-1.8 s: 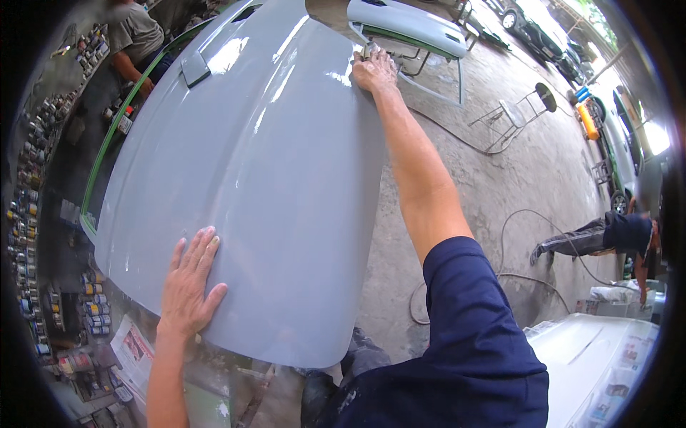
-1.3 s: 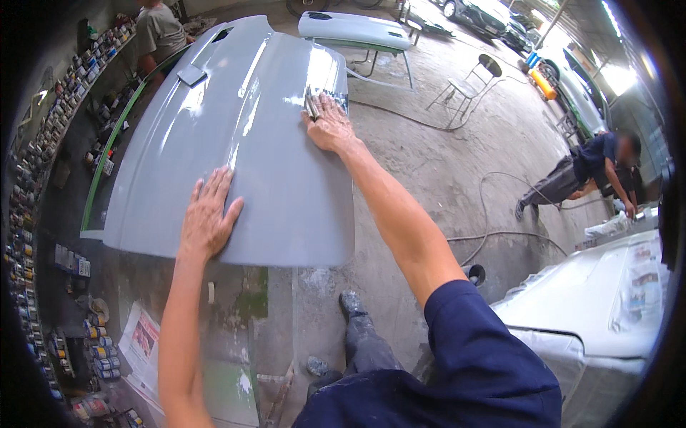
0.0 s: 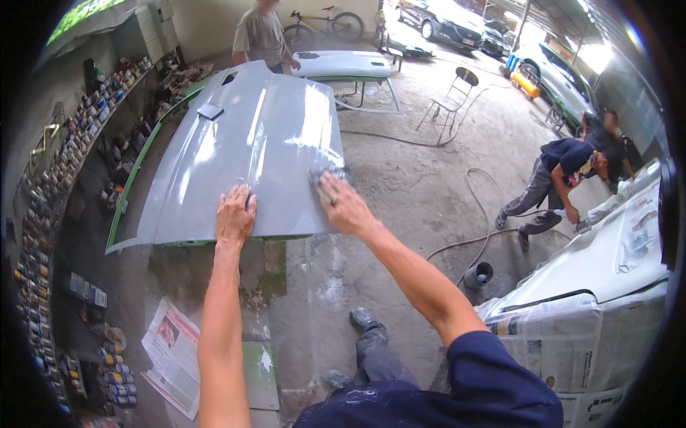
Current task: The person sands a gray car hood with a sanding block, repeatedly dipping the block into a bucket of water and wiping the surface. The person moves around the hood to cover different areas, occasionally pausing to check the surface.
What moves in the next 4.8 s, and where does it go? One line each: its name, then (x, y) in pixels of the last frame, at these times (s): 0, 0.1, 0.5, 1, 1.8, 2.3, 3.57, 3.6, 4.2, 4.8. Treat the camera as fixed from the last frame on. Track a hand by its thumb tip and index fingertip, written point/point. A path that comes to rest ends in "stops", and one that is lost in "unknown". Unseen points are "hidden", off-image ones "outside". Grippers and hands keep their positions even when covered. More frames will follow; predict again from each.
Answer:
sanding block wrapped in dark sandpaper: (330, 182) (329, 202) (327, 130) (308, 86) (297, 187) (300, 213) (273, 156) (276, 149) (282, 140) (281, 142)
left hand: (253, 198)/(246, 189) (253, 199)/(246, 188) (252, 210)/(246, 198) (253, 214)/(246, 202) (256, 199)/(251, 192) (244, 200)/(242, 190) (234, 201)/(233, 193) stops
right hand: (321, 203)/(320, 180) (327, 224)/(320, 200) (328, 144)/(322, 131) (300, 91)/(305, 82) (289, 207)/(291, 181) (295, 235)/(294, 208) (275, 172)/(272, 158) (273, 159)/(273, 146) (276, 152)/(277, 137) (277, 156)/(278, 140)

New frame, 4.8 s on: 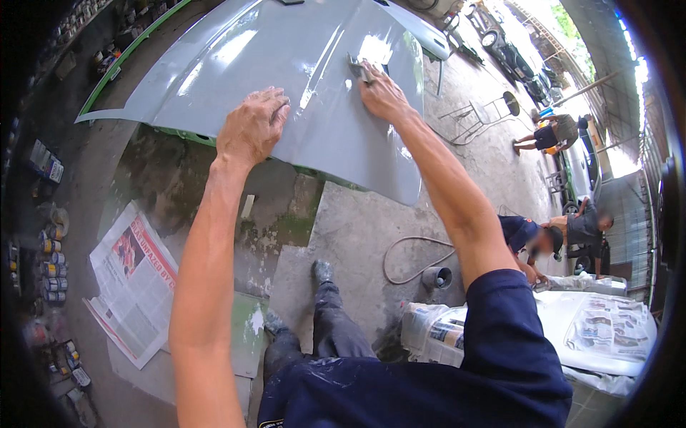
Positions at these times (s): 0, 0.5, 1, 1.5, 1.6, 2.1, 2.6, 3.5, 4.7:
sanding block wrapped in dark sandpaper: (368, 71) (355, 78) (348, 97) (341, 148) (350, 105) (316, 148) (372, 173) (363, 96) (325, 152)
left hand: (284, 108)/(282, 99) (283, 111)/(280, 100) (284, 110)/(280, 98) (285, 110)/(280, 100) (284, 111)/(279, 100) (280, 104)/(276, 95) (281, 103)/(275, 95) (279, 103)/(275, 95) (270, 90)/(267, 86)
right hand: (358, 82)/(362, 66) (345, 87)/(344, 69) (337, 117)/(339, 88) (346, 175)/(330, 152) (359, 125)/(346, 108) (308, 182)/(307, 146) (355, 200)/(366, 166) (340, 104)/(357, 84) (316, 193)/(313, 152)

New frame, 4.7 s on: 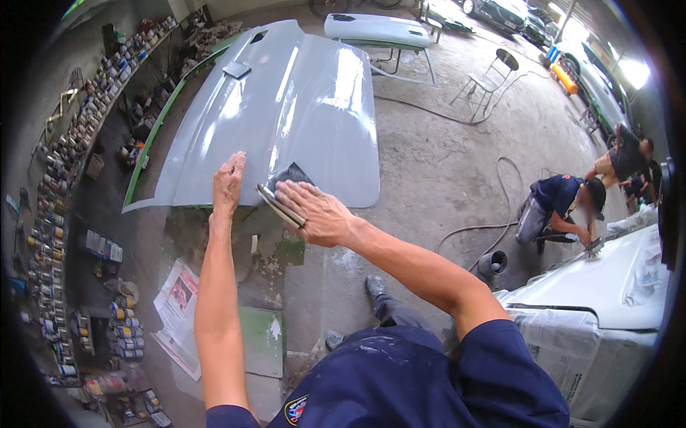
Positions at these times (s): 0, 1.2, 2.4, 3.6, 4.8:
sanding block wrapped in dark sandpaper: (287, 189) (265, 194) (267, 163) (291, 89) (277, 118)
left hand: (241, 157)/(242, 153) (276, 205)/(280, 182) (273, 172)/(274, 152) (305, 90)/(295, 79) (281, 124)/(285, 114)
right hand: (289, 222)/(279, 192) (333, 135)/(338, 114) (330, 148)/(335, 118) (332, 142)/(336, 117) (328, 150)/(333, 121)

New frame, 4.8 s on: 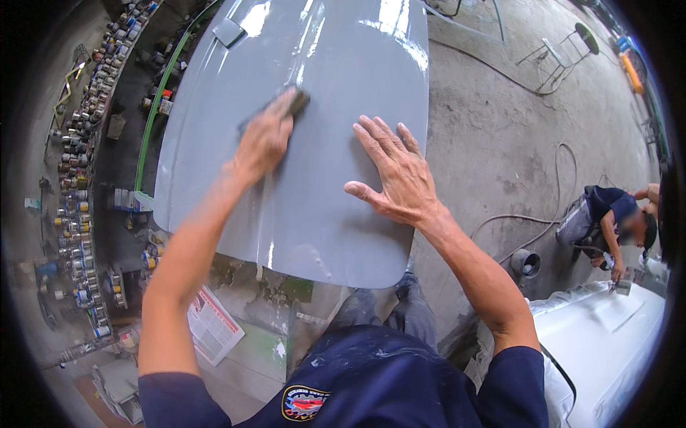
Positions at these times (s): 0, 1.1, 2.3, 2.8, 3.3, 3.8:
sanding block wrapped in dark sandpaper: (279, 112) (235, 239) (298, 225) (315, 105) (292, 176) (297, 138)
left hand: (284, 122)/(290, 103) (245, 260)/(247, 248) (271, 271)/(262, 249) (226, 188)/(218, 171) stops
right hand: (343, 191)/(360, 126) (345, 173)/(358, 121) (302, 238)/(266, 230) (313, 126)/(288, 106) (291, 198)/(268, 183) (300, 161)/(280, 161)

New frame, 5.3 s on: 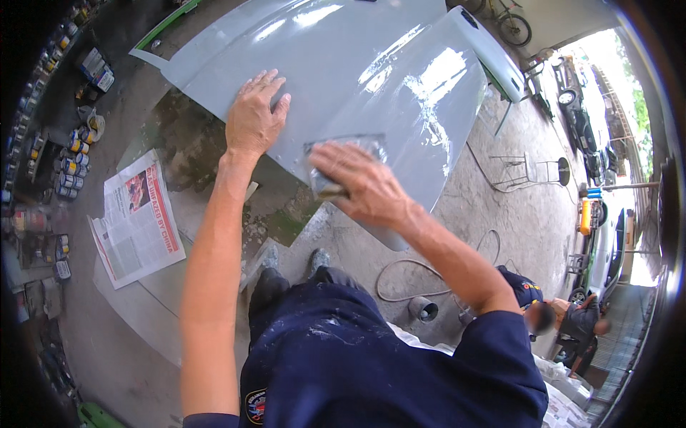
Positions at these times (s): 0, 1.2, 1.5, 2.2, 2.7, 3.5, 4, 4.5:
sanding block wrapped in dark sandpaper: (344, 164) (352, 139) (320, 177) (405, 180) (334, 147) (290, 119) (390, 31) (304, 101)
left hand: (285, 95)/(280, 77) (280, 93)/(278, 74) (356, 114)/(355, 90) (287, 199)/(283, 151) (328, 134)/(318, 131) (279, 145)/(315, 122) (396, 47)/(401, 36) (299, 120)/(328, 103)
right hand: (325, 196)/(315, 164) (319, 146)/(320, 121) (294, 209)/(284, 175) (388, 184)/(389, 157) (369, 123)/(343, 126) (399, 110)/(421, 93) stops

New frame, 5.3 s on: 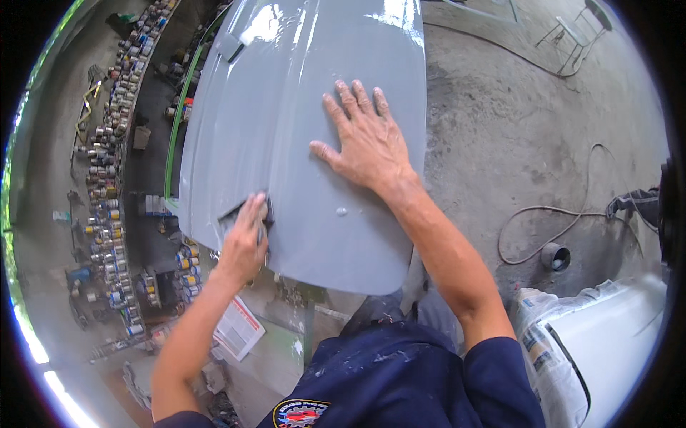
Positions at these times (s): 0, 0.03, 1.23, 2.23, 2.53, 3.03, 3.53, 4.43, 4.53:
sanding block wrapped in dark sandpaper: (248, 216) (249, 197) (277, 34) (286, 13) (275, 51) (248, 213) (286, 18) (374, 92) (377, 88)
left hand: (263, 234)/(266, 202) (263, 212)/(267, 180) (284, 42)/(286, 34) (302, 14)/(294, 5) (296, 49)/(290, 36) (256, 229)/(266, 201) (301, 14)/(297, 9) (271, 175)/(278, 147) (267, 209)/(272, 181)
right hand: (316, 140)/(331, 93) (316, 141)/(330, 94) (315, 146)/(327, 99) (317, 147)/(328, 100) (317, 142)/(329, 95) (320, 140)/(330, 95) (314, 132)/(334, 84) (363, 88)/(379, 66) (370, 82)/(383, 63)

